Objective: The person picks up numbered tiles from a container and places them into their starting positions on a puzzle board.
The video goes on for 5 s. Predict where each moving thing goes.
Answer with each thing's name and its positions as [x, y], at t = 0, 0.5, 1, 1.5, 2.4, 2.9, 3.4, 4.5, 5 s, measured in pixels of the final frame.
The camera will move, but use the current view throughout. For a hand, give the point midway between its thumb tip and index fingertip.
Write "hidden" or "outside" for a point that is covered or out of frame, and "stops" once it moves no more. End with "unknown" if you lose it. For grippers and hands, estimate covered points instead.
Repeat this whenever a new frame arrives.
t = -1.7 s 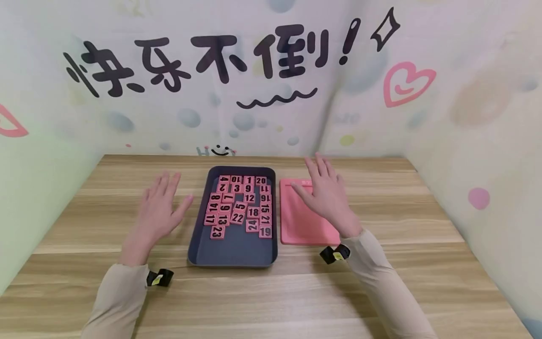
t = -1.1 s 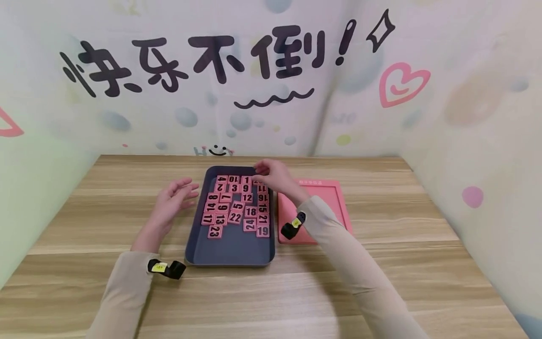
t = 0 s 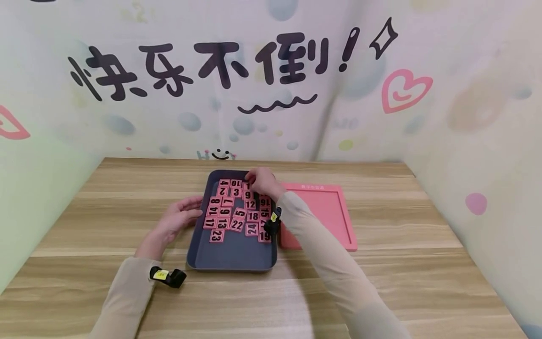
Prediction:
pink number 1 tile: [248, 186] [248, 186] [246, 187] [251, 182] [288, 188] [290, 193] [290, 192] hidden [290, 193]
right hand: [248, 183] [247, 184] [245, 186] [251, 181] [288, 188] [291, 191] [291, 192] [239, 179] [221, 188]

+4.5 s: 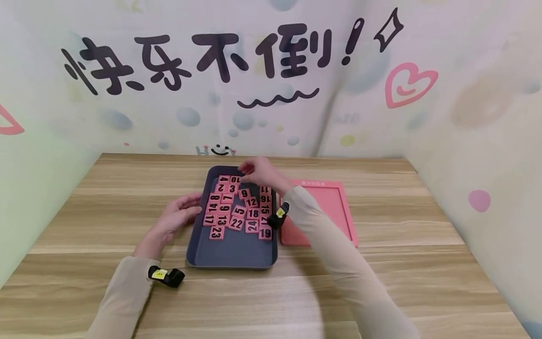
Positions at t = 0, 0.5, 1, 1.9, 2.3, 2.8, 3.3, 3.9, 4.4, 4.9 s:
pink number 2 tile: [221, 187] [221, 187] [220, 188] [220, 189] [222, 184] [244, 177] [274, 179] [301, 191] [305, 196] [306, 199]
right hand: [239, 175] [220, 185] [220, 187] [219, 191] [222, 184] [244, 179] [273, 180] [300, 192] [304, 198] [306, 200]

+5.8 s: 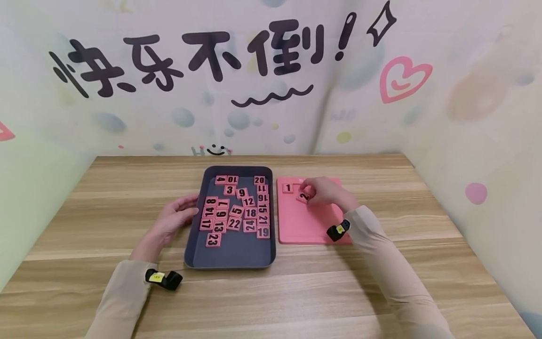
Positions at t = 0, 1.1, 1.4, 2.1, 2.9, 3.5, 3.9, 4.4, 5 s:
right hand: [304, 196] [303, 193] [301, 191] [301, 190] [302, 192] [303, 192] [297, 183] [264, 174] [229, 182]

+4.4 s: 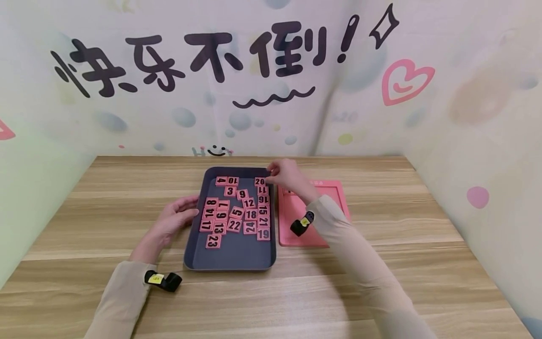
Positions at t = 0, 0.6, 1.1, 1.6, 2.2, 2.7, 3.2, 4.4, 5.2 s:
pink number 3 tile: [230, 191] [230, 191] [230, 191] [229, 193] [233, 187] [250, 181] [284, 182] [311, 190] [310, 190]
right hand: [265, 176] [230, 183] [228, 190] [228, 192] [232, 187] [250, 182] [283, 184] [312, 192] [291, 177]

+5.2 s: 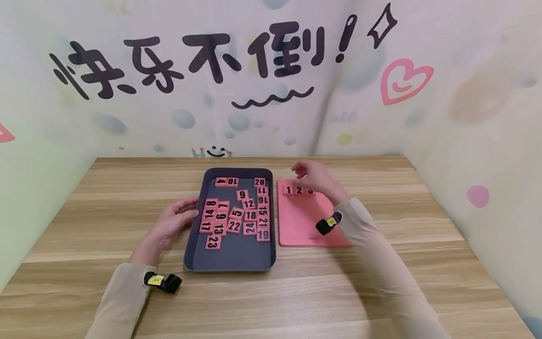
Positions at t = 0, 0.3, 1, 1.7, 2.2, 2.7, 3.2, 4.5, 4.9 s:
pink number 4 tile: [221, 182] [221, 182] [221, 182] [220, 183] [219, 185] [221, 180] [252, 175] [311, 204] [311, 205]
right hand: [291, 177] [261, 172] [220, 177] [218, 181] [216, 184] [219, 180] [250, 176] [309, 204] [311, 205]

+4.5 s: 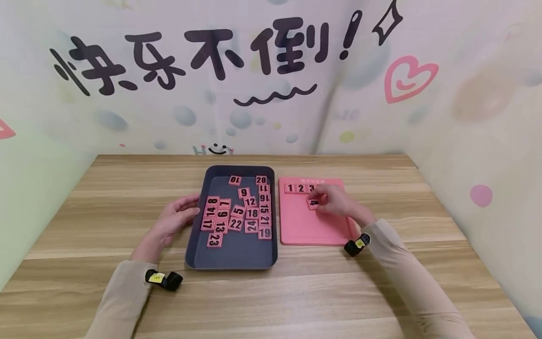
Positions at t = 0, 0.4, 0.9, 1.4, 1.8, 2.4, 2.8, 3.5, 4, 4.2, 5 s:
pink number 4 tile: [313, 202] [313, 204] [318, 201] [324, 199] [324, 193] [323, 188] stops
right hand: [312, 203] [313, 204] [319, 205] [327, 200] [327, 194] [325, 191] [320, 188] [248, 190] [235, 202] [237, 203] [233, 209]

